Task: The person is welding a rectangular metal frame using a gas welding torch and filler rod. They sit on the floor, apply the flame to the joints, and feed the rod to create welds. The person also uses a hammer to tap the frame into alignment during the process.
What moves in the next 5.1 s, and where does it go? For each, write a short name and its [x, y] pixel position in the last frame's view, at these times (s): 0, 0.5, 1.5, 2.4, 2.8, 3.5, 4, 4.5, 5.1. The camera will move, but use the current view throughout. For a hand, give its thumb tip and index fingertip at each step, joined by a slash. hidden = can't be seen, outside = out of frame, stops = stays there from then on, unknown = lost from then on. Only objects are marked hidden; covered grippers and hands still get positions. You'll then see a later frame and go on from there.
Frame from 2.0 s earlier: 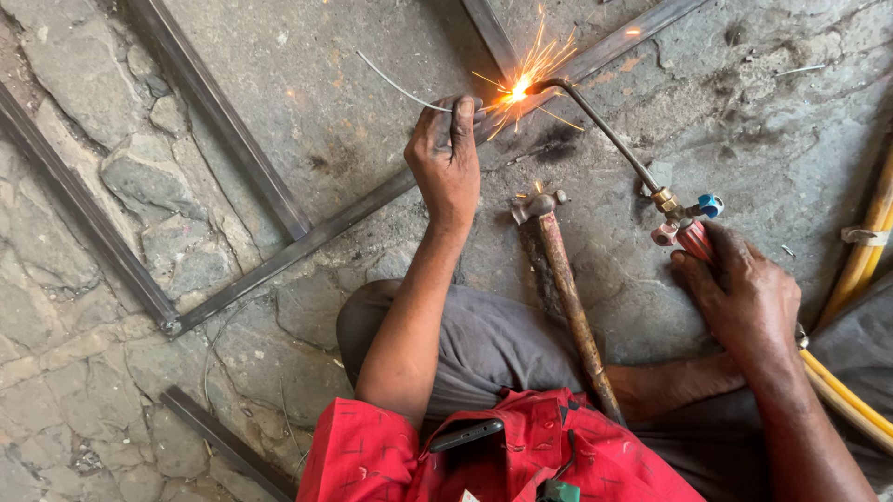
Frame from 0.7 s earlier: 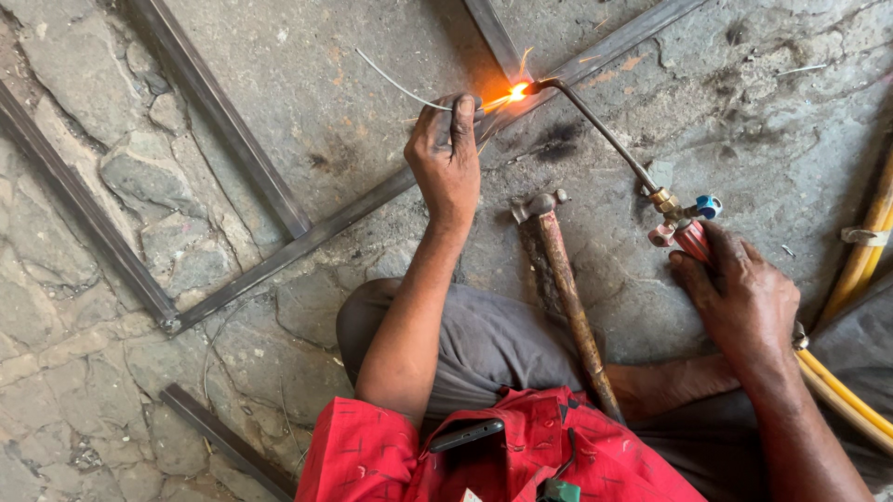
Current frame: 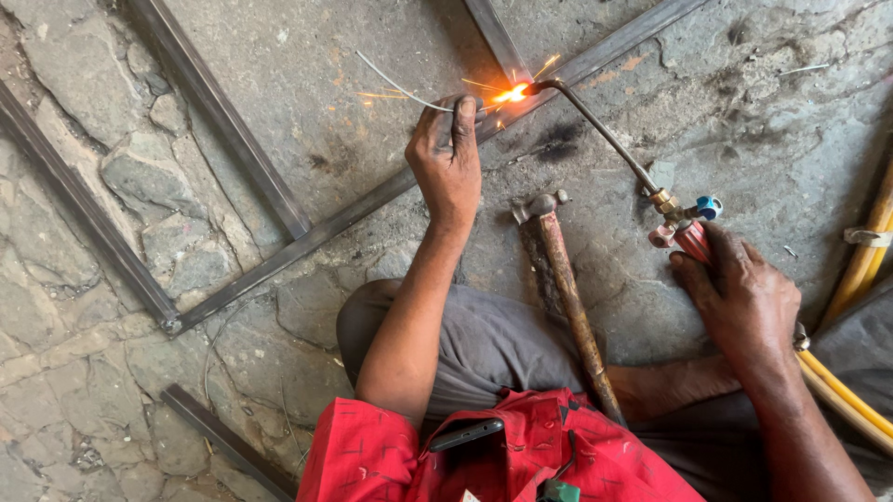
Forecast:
gas welding torch with red handle: [673, 213] [675, 214] [682, 214] [684, 210] [683, 208] [686, 209] [687, 208] [684, 210] [702, 203]
thin metal filler rod: [416, 98] [416, 99] [398, 130] [429, 90] [426, 92] [425, 93] [427, 93] [426, 97] [363, 124]
left hand: [470, 103]/[474, 100] [469, 103]/[474, 99] [455, 107]/[465, 96] [483, 96]/[486, 96] [482, 98]/[486, 95] [485, 98]/[489, 96] [486, 99]/[489, 95] [485, 102]/[489, 99] [428, 86]/[413, 80]
right hand: [673, 265]/[704, 230] [677, 265]/[706, 230] [681, 267]/[710, 231] [683, 260]/[715, 222] [684, 259]/[715, 222] [687, 257]/[717, 221] [688, 256]/[718, 221] [686, 259]/[716, 222] [699, 254]/[720, 219]

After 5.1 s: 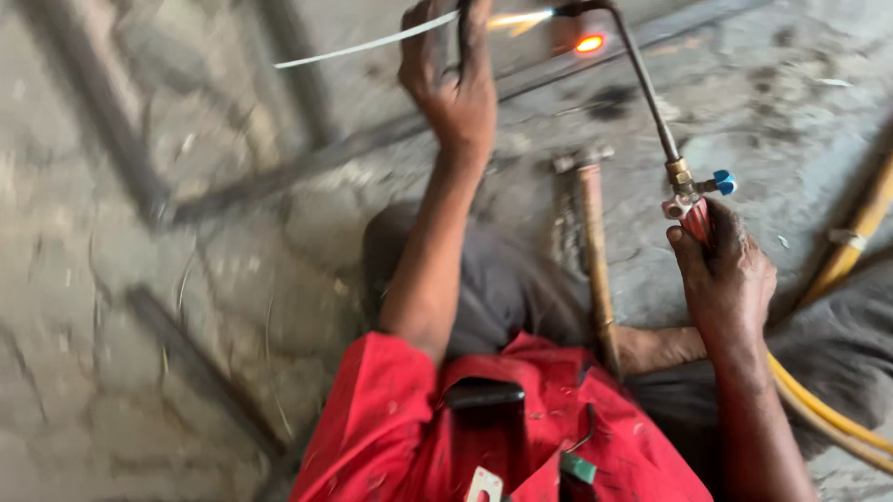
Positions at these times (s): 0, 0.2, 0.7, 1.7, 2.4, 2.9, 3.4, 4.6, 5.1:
gas welding torch with red handle: [684, 188] [597, 182] [475, 213] [476, 208] [453, 220] [461, 210] [461, 212] [470, 209] [473, 208]
thin metal filler rod: [384, 40] [271, 154] [254, 168] hidden [483, 262] [371, 213] [264, 167] [244, 160] [247, 160]
left hand: [467, 12]/[451, 2] [324, 77]/[353, 95] [226, 163]/[223, 161] [373, 115]/[384, 118] [467, 255]/[451, 232] unknown
right hand: [675, 234]/[696, 205] [600, 230]/[618, 204] [490, 252]/[500, 218] [491, 250]/[501, 216] [485, 251]/[493, 227] [482, 250]/[487, 217] [480, 246]/[481, 212] [488, 244]/[494, 209] [490, 245]/[496, 209]

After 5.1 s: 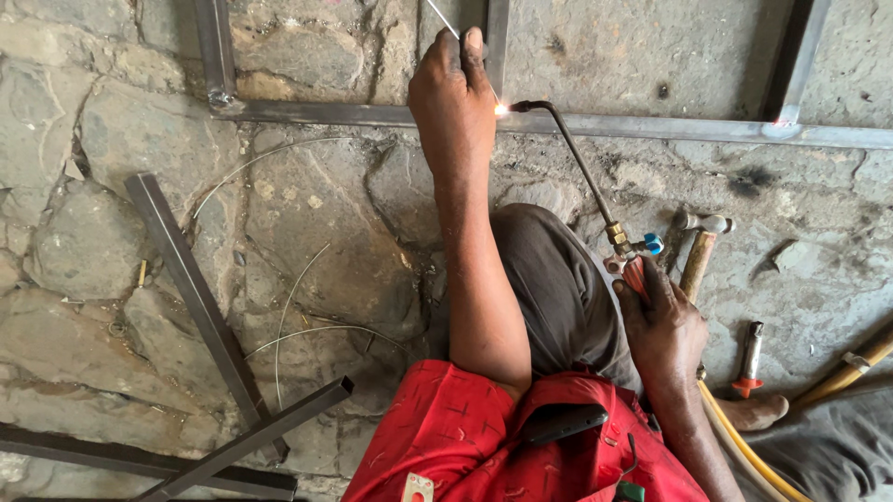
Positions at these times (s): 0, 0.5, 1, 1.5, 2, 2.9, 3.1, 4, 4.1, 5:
thin metal filler rod: [453, 32] [456, 32] [455, 36] [455, 35] [457, 35] [451, 39] [450, 39] [445, 38] [439, 37] [434, 29]
left hand: [474, 36]/[471, 54] [475, 37]/[473, 56] [475, 38]/[473, 59] [477, 37]/[472, 57] [480, 39]/[476, 61] [472, 43]/[468, 61] [471, 41]/[466, 59] [467, 42]/[467, 61] [460, 38]/[463, 58] [454, 28]/[458, 23]

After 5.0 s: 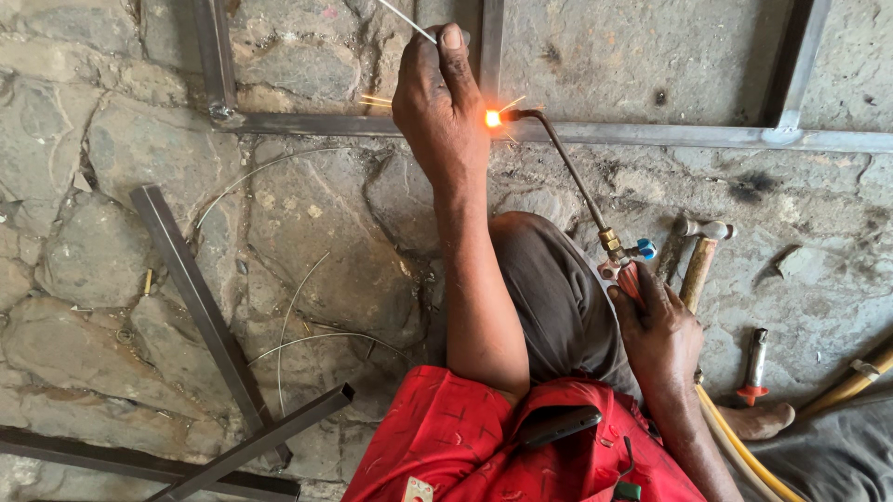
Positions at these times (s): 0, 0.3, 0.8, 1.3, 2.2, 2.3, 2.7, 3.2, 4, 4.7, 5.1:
gas welding torch with red handle: [613, 247] [613, 248] [616, 251] [617, 251] [674, 280] [710, 303] [691, 361] [699, 379] [683, 326] [647, 279] [650, 304]
thin metal filler rod: [430, 38] [434, 35] [435, 37] [439, 38] [737, 312] [767, 339] [746, 401] [744, 447] [720, 401] [405, 222] [432, 225]
left hand: [450, 37]/[455, 31] [454, 35]/[458, 33] [457, 36]/[459, 32] [460, 34]/[462, 35] [784, 287]/[778, 256] [752, 330]/[738, 297] [692, 393]/[738, 362] [697, 401]/[767, 410] [680, 381]/[723, 366] [465, 235]/[482, 196] [471, 191]/[461, 186]
right hand: [614, 293]/[639, 265] [614, 292]/[640, 265] [615, 296]/[641, 268] [615, 295]/[640, 268] [667, 362]/[652, 332] [685, 380]/[670, 343] [674, 414]/[662, 384] [690, 451]/[663, 390] [654, 406]/[664, 346] [636, 372]/[659, 326] [650, 402]/[679, 348]

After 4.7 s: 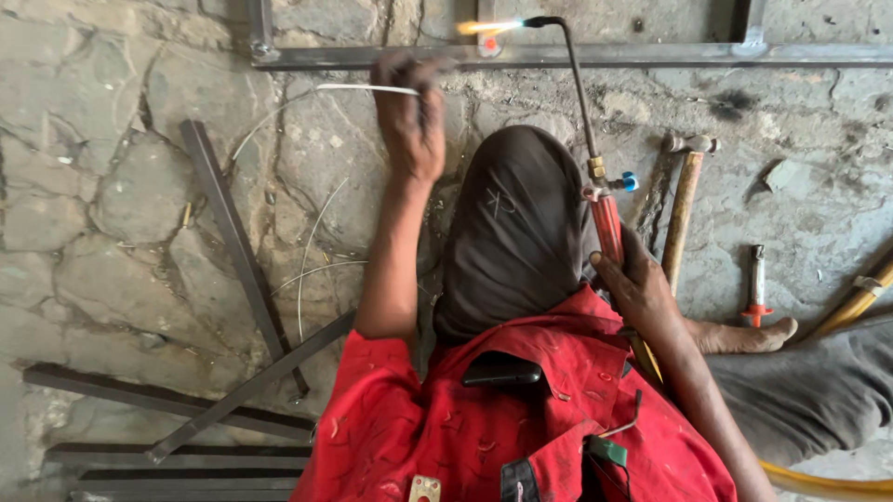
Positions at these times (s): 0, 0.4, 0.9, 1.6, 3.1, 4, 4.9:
gas welding torch with red handle: [597, 176] [601, 192] [623, 200] [617, 208] stops
thin metal filler rod: [384, 88] [408, 117] [447, 125] stops
left hand: [435, 93]/[448, 70] [440, 84]/[431, 78] [469, 105]/[458, 94] stops
right hand: [596, 258]/[613, 223] [610, 273]/[630, 229] [624, 287]/[650, 244] [618, 293]/[647, 252] stops

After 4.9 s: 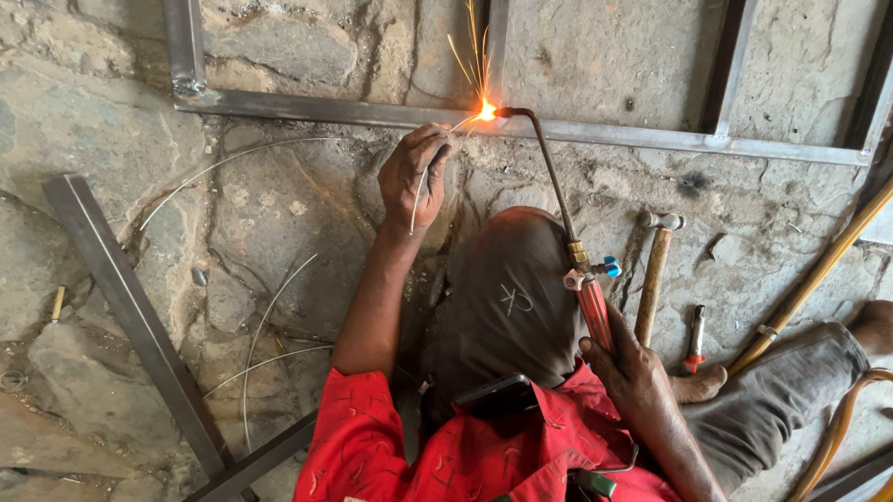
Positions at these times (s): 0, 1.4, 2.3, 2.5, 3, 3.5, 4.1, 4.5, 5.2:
gas welding torch with red handle: [578, 259] [574, 260] [572, 260] [572, 260] [572, 261] [572, 262] [571, 261] [567, 264] [663, 290]
thin metal filler rod: [424, 167] [423, 171] [424, 172] [423, 172] [424, 172] [430, 173] [417, 177] [413, 179] [450, 208]
right hand: [586, 345]/[604, 302] [583, 345]/[600, 300] [581, 345]/[597, 302] [581, 344]/[597, 301] [581, 346]/[597, 301] [580, 346]/[596, 301] [578, 346]/[597, 301] [576, 349]/[592, 302] [641, 376]/[643, 348]

